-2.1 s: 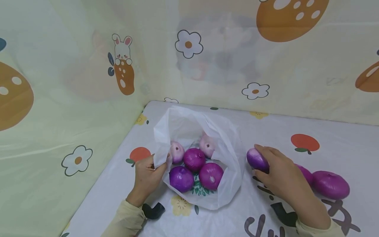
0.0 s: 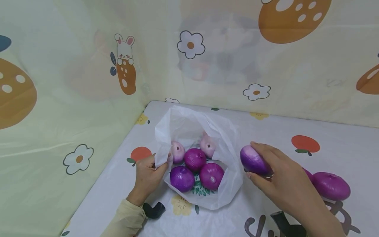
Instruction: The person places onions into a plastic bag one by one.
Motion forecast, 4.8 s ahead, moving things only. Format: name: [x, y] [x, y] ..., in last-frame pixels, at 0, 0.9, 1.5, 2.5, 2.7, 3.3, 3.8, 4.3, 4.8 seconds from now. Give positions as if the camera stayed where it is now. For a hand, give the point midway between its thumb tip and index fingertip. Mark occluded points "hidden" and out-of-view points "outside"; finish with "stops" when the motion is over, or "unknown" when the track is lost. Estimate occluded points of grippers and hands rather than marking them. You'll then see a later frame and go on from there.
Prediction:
purple and white onion: [254, 160] [235, 155] [211, 149] [189, 137] [188, 135] [185, 137] [184, 138] [186, 138] [188, 138]
right hand: [253, 159] [234, 152] [213, 147] [194, 135] [193, 133] [192, 134] [193, 136] [193, 137] [195, 139]

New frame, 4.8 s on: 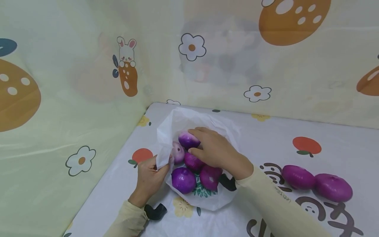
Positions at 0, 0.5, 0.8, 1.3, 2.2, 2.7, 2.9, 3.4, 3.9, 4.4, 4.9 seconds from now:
magenta onion: [298, 177] [298, 177] [298, 177] [298, 177] [291, 176] [289, 176] [289, 176] [288, 174] [287, 173] [271, 170] [242, 164]
right hand: [196, 140] [217, 142] [244, 146] [280, 158] [288, 173] [287, 173] [286, 173] [285, 172] [283, 171] [267, 167] [239, 161]

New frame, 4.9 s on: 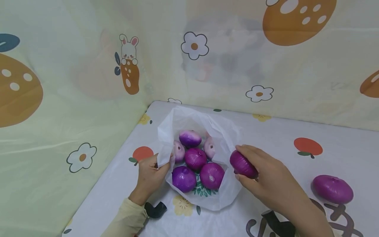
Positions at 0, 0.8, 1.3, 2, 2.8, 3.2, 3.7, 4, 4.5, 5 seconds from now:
magenta onion: [243, 165] [204, 154] [201, 153] [201, 148] [201, 150] [201, 151] [207, 152] [210, 151] stops
right hand: [240, 161] [206, 151] [204, 149] [205, 146] [206, 148] [204, 149] [210, 152] [234, 158] [302, 166] [323, 177]

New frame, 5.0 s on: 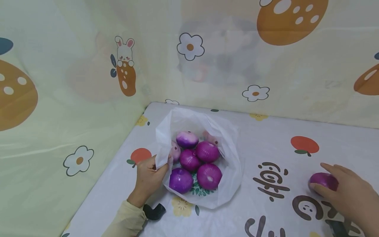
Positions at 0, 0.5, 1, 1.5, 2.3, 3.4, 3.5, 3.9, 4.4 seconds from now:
large magenta onion: [324, 182] [324, 183] [323, 183] [324, 184] [317, 177] [272, 159] [265, 156] [232, 148] [201, 142]
right hand: [320, 175] [318, 180] [319, 182] [319, 181] [313, 172] [269, 158] [263, 155] [233, 147] [203, 143]

